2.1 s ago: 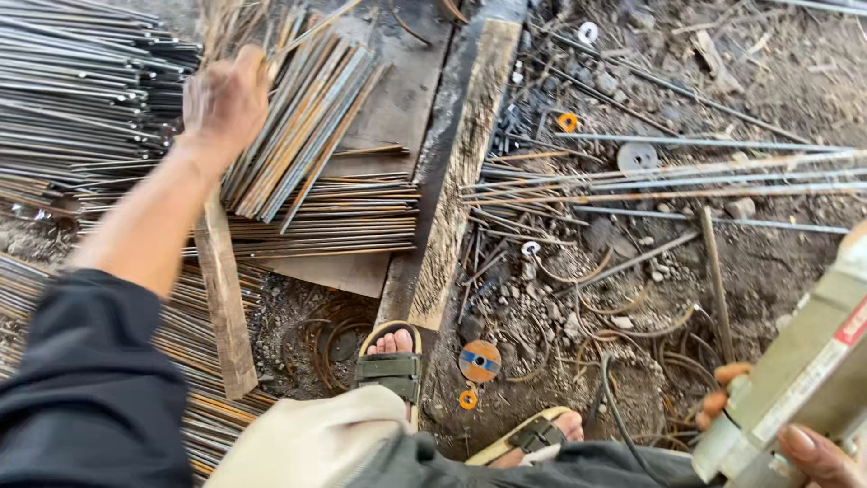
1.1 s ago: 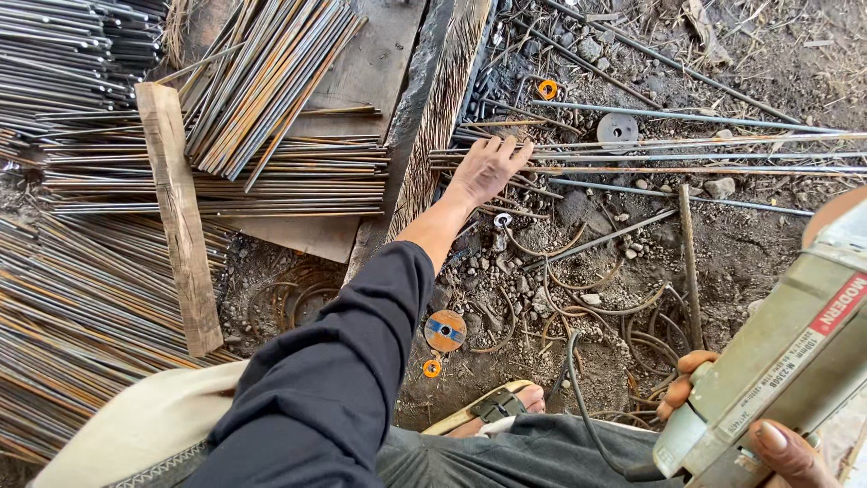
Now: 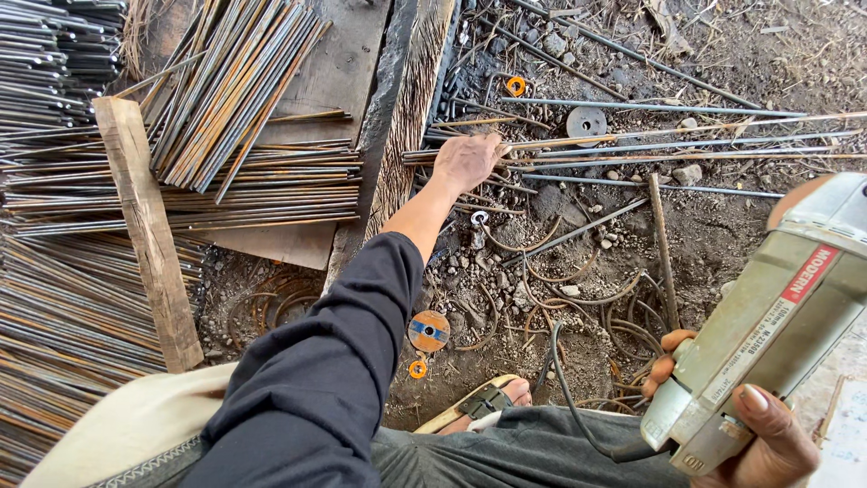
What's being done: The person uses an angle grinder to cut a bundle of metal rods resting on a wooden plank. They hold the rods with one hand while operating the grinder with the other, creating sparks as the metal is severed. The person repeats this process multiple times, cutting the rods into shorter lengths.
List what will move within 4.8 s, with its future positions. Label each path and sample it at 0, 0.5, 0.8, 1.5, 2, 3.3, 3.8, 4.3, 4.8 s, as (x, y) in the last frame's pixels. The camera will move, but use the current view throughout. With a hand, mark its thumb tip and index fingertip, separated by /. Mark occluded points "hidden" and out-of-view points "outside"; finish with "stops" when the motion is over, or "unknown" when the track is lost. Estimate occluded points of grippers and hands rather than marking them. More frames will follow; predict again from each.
angle grinder: (765, 319) (764, 319) (784, 318) (690, 289) (500, 214) (403, 198) (401, 196) (404, 213) (402, 200)
bundle of long metal rods: (643, 144) (642, 143) (669, 141) (516, 142) (483, 156) (510, 161) (512, 162) stops
left hand: (502, 149)/(490, 154) (510, 158)/(488, 152) (515, 157)/(489, 162) (328, 154)/(292, 166) (302, 188)/(278, 185) (311, 185)/(280, 192) (309, 182)/(283, 197) (311, 181)/(290, 193) (311, 181)/(286, 190)
right hand: (750, 401)/(674, 335) (749, 400)/(674, 336) (751, 399)/(683, 337) (639, 374)/(619, 310) (469, 280)/(503, 234) (374, 245)/(414, 210) (373, 243)/(414, 208) (374, 259)/(412, 222) (374, 245)/(412, 210)

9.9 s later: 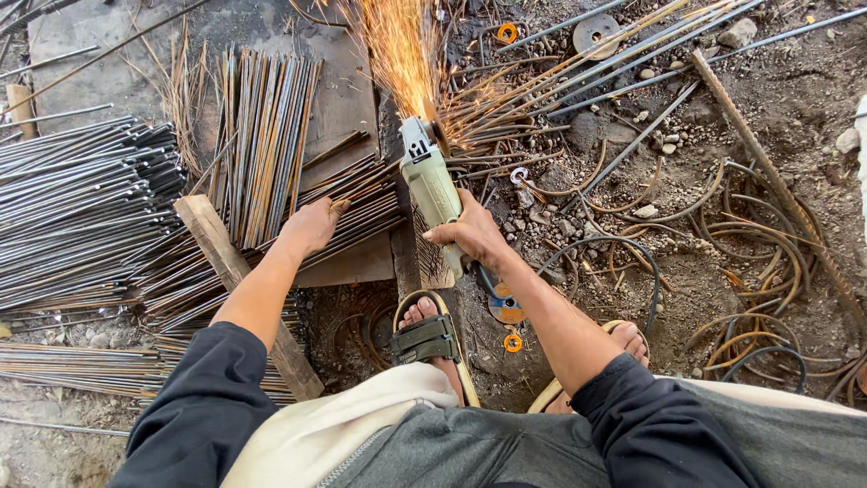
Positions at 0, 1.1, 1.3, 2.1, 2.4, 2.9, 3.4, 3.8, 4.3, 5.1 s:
angle grinder: (431, 184) (430, 181) (433, 183) (428, 186) (419, 175) (417, 169) (440, 144) (703, 49) (831, 172) (859, 83)
bundle of long metal rods: (526, 100) (525, 96) (526, 98) (591, 41) (591, 41) (591, 41) (591, 41) (591, 41) (628, 22) (658, 5)
bunch of short metal rods: hidden hidden hidden (346, 181) (251, 168) (242, 133) (241, 117) hidden hidden hidden
left hand: (348, 199)/(332, 217) (348, 199)/(334, 217) (347, 200)/(333, 218) (331, 200)/(324, 220) (256, 180)/(263, 193) (259, 152)/(253, 162) (246, 142)/(236, 149) outside/(339, 5) (534, 89)/(536, 75) (550, 94)/(520, 62)
right hand: (417, 237)/(443, 193) (415, 235)/(440, 191) (418, 235)/(441, 193) (413, 241)/(436, 200) (402, 236)/(428, 193) (403, 222)/(427, 186) (432, 205)/(454, 168) (697, 126)/(655, 115) (840, 196)/(781, 157) (861, 156)/(780, 136)

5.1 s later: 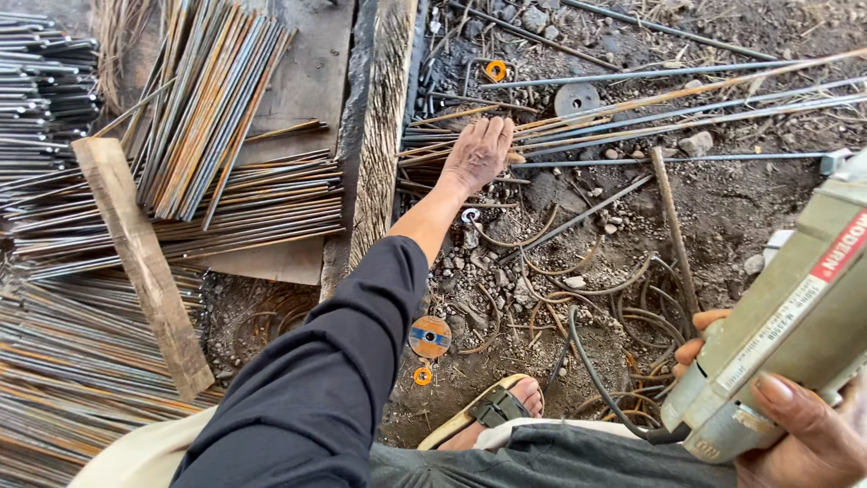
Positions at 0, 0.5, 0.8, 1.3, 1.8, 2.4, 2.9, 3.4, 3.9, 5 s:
angle grinder: (783, 312) (803, 299) (802, 290) (763, 274) (757, 291) (579, 238) (380, 204) (348, 206) (348, 207) (352, 220)
bundle of long metal rods: (643, 113) (644, 123) (643, 121) (641, 110) (598, 107) (469, 153) (470, 155) (474, 158) (475, 159) (487, 155)
left hand: (527, 157)/(507, 118) (531, 144)/(511, 143) (530, 140)/(514, 142) (527, 131)/(558, 127) (433, 133)/(407, 156) (292, 194)/(270, 196) (293, 199)/(274, 198) (282, 204)/(276, 201) (280, 204)/(274, 201) (288, 201)/(277, 198)
right hand: (767, 393)/(709, 318) (772, 393)/(777, 291) (770, 380)/(772, 285) (740, 357)/(738, 277) (752, 349)/(693, 288) (535, 345)/(572, 245) (357, 271)/(399, 220) (319, 267)/(368, 218) (314, 267)/(366, 213) (318, 280)/(365, 230)

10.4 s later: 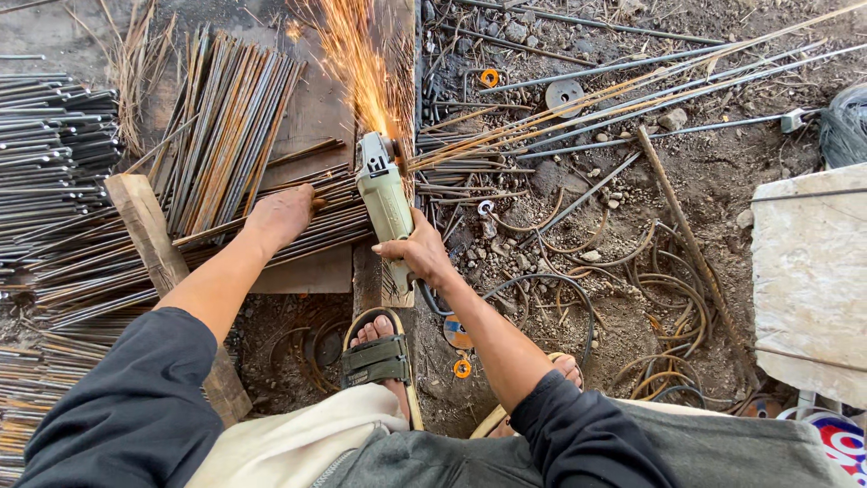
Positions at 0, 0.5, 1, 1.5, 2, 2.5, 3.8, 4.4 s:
angle grinder: (385, 199) (389, 207) (384, 201) (387, 209) (384, 202) (388, 211) (387, 211) (393, 224)
bundle of long metal rods: (501, 134) (504, 138) (500, 137) (501, 138) (499, 137) (503, 139) (500, 138) (553, 111)
left hand: (308, 210)/(304, 206) (308, 210)/(305, 207) (309, 208)/(306, 206) (308, 210)/(307, 207) (309, 212)/(306, 207) (308, 212)/(305, 209) (314, 217)/(311, 212) (286, 191)/(276, 200)
right hand: (364, 251)/(393, 209) (366, 259)/(399, 215) (365, 254)/(393, 213) (364, 260)/(398, 214) (360, 253)/(393, 211) (369, 265)/(399, 223) (368, 263)/(395, 222) (368, 279)/(400, 236)

